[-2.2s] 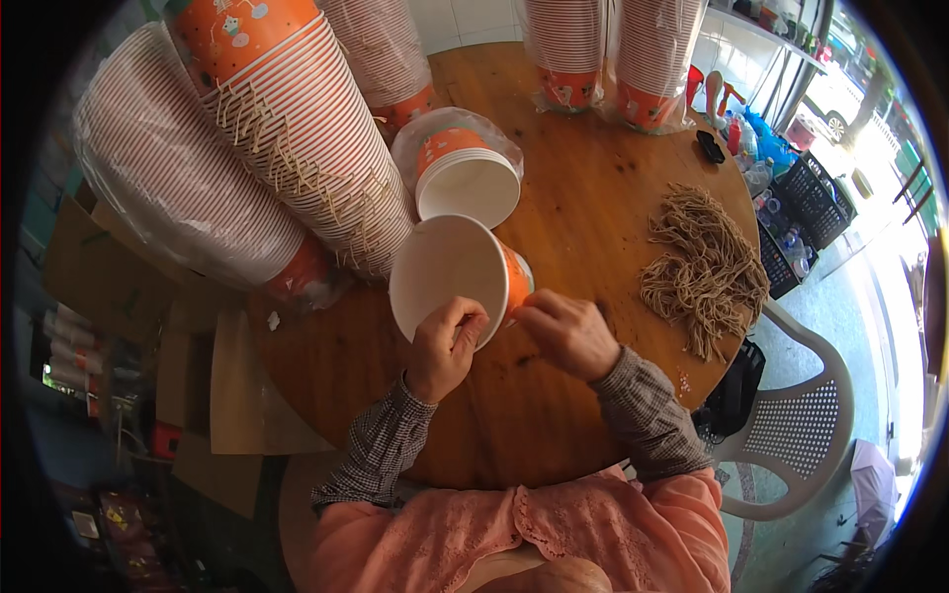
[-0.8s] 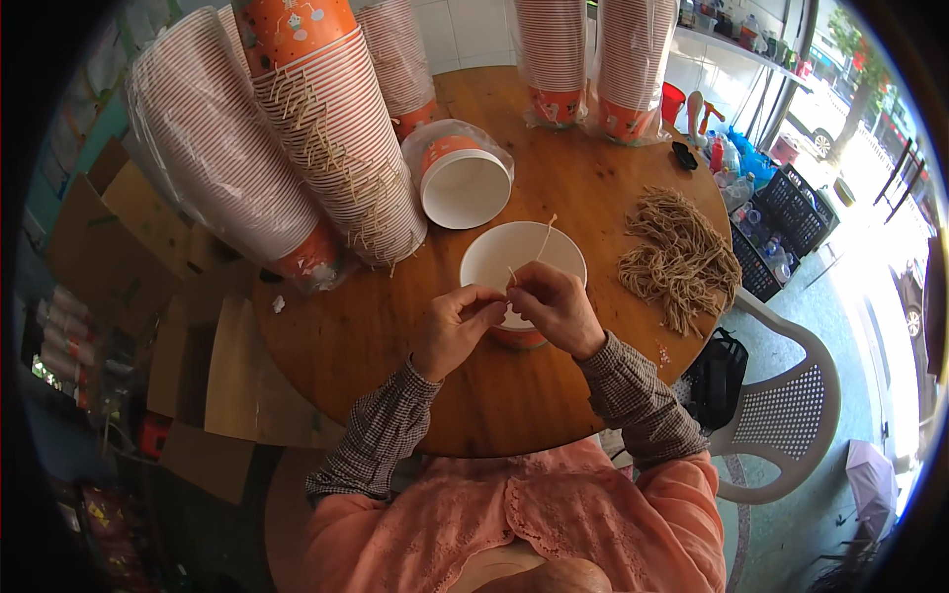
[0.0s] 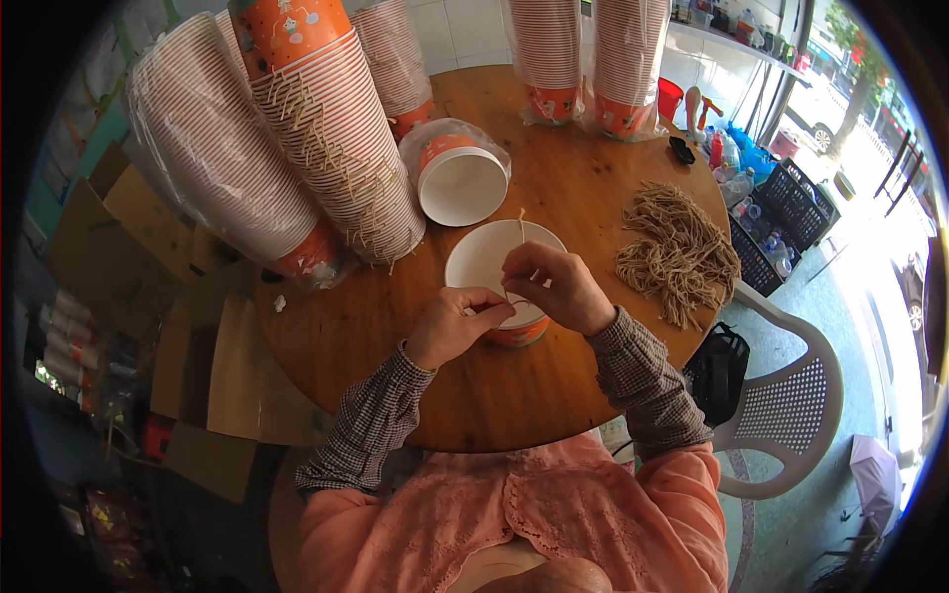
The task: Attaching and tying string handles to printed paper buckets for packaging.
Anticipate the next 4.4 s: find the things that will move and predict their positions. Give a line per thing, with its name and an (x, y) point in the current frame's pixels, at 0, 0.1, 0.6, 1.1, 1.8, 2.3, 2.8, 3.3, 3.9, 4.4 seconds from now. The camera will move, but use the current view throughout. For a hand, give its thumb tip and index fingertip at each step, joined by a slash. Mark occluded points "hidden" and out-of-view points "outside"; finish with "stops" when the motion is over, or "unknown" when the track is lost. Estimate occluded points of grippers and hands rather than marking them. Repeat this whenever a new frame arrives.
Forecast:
tan string handle: (523, 245) (519, 250) (513, 263) (512, 269) (549, 243) (549, 251) (546, 251) (544, 252) stops
left hand: (506, 307)/(506, 308) (507, 306)/(507, 306) (503, 303)/(508, 305) (495, 311)/(492, 306) (489, 304)/(494, 301) (483, 297)/(483, 294) (483, 296)/(481, 293) (488, 306)/(488, 297) (482, 305)/(483, 299) (479, 301)/(489, 299)
right hand: (518, 280)/(516, 266) (525, 271)/(524, 259) (522, 300)/(525, 289) (536, 283)/(542, 281) (493, 291)/(492, 281) (500, 298)/(504, 294) (501, 304)/(506, 303) (502, 305)/(505, 299) (502, 303)/(504, 298) (496, 300)/(498, 295)

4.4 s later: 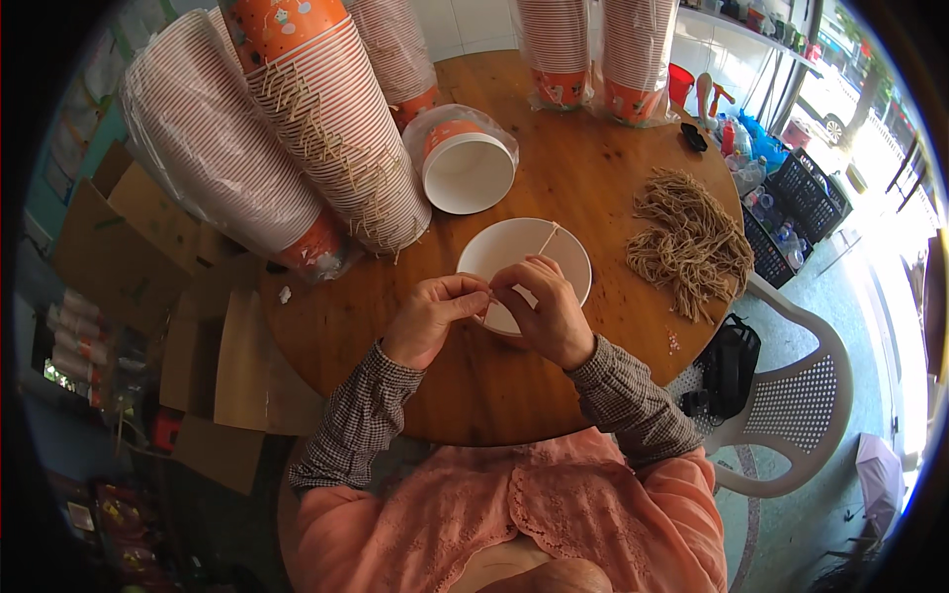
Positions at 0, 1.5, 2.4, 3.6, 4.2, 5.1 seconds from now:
orange printed paper bucket: (523, 277) (524, 274) (531, 271) (540, 257) (532, 176) (280, 10)
tan string handle: (546, 243) (533, 253) (555, 238) (595, 260) (440, 146) (269, 59)
left hand: (484, 293)/(494, 291) (496, 311)/(493, 308) (515, 283)/(514, 271) (534, 313)/(531, 299) (436, 149)/(432, 140) (238, 68)/(243, 76)
right hand: (501, 292)/(503, 287) (525, 277)/(526, 270) (532, 283)/(526, 262) (573, 338)/(566, 315) (597, 267)/(593, 257) (570, 293)/(565, 289)

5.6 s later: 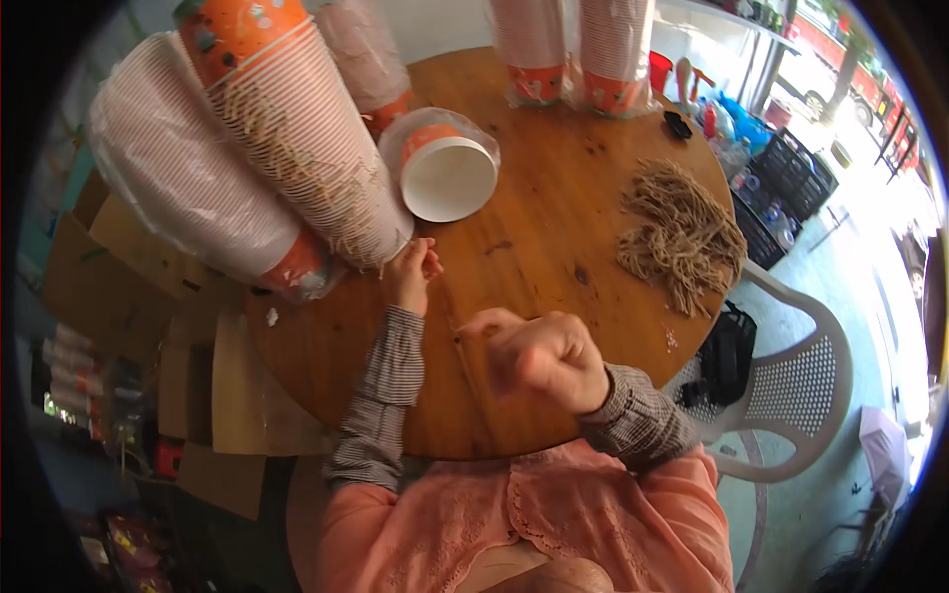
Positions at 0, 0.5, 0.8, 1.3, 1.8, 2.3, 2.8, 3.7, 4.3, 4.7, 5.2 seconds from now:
tan string handle: hidden hidden hidden hidden hidden hidden hidden (574, 240) (573, 236) (563, 207) (561, 213)
left hand: (423, 236)/(433, 240) (465, 235)/(475, 238) (428, 224)/(424, 223) (433, 226)/(422, 220) (437, 228)/(426, 221) (442, 225)/(433, 218) (438, 224)/(440, 226) (493, 239)/(493, 258) (491, 245)/(487, 241) (481, 235)/(478, 207) (475, 225)/(466, 200)
right hand: (519, 365)/(531, 387) (473, 409)/(496, 414) (464, 368)/(486, 380) (442, 382)/(477, 386) (453, 374)/(478, 381) (635, 197)/(637, 195) (596, 205)/(598, 207) (514, 254)/(518, 252) (508, 246)/(512, 242) (509, 199)/(508, 198) (501, 202)/(501, 202)

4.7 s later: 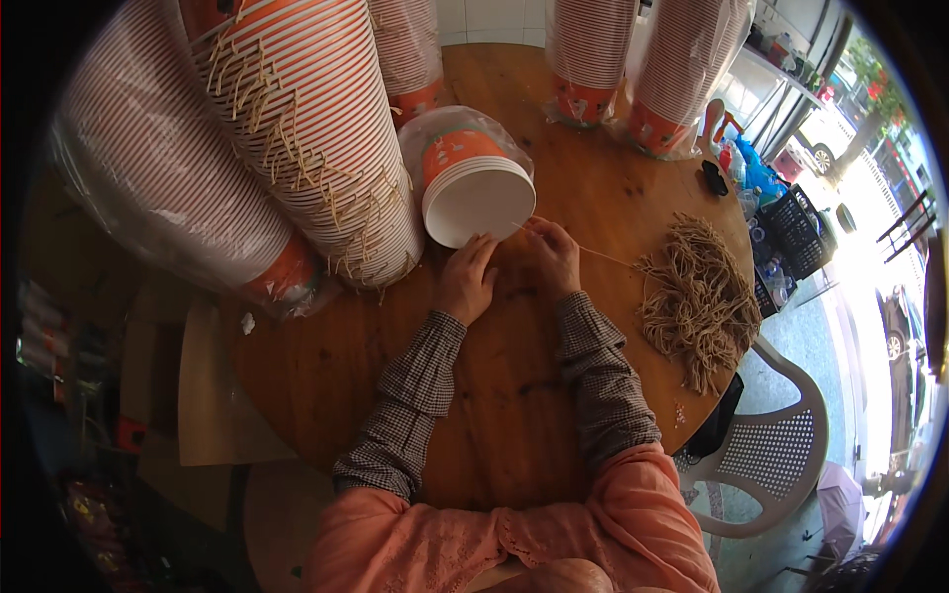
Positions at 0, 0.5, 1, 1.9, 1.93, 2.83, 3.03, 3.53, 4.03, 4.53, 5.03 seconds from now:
orange printed paper bucket: (479, 205) (479, 205) (479, 205) (483, 213) (483, 213) (461, 222) (465, 258) (472, 288) (469, 287) (476, 296) (483, 271)
tan string handle: (590, 252) (586, 257) (590, 261) (604, 263) (605, 263) (595, 292) (605, 313) (595, 325) (590, 328) (592, 325) (583, 326)
left hand: (494, 268)/(496, 236) (489, 255)/(484, 226) (438, 244)/(419, 231) (446, 244)/(438, 245) (449, 244)/(440, 244) (506, 285)/(501, 250) (488, 321)/(485, 300) (479, 343)/(469, 324) (480, 344)/(469, 322) (493, 347)/(486, 324) (479, 331)/(473, 335)
right hand: (532, 231)/(531, 229) (522, 233)/(520, 232) (533, 221)/(533, 221) (554, 214)/(549, 217) (556, 214)/(551, 216) (533, 262)/(530, 264) (539, 307)/(534, 309) (514, 342)/(515, 339) (516, 342)/(516, 342) (509, 347)/(512, 341) (516, 338)/(516, 328)

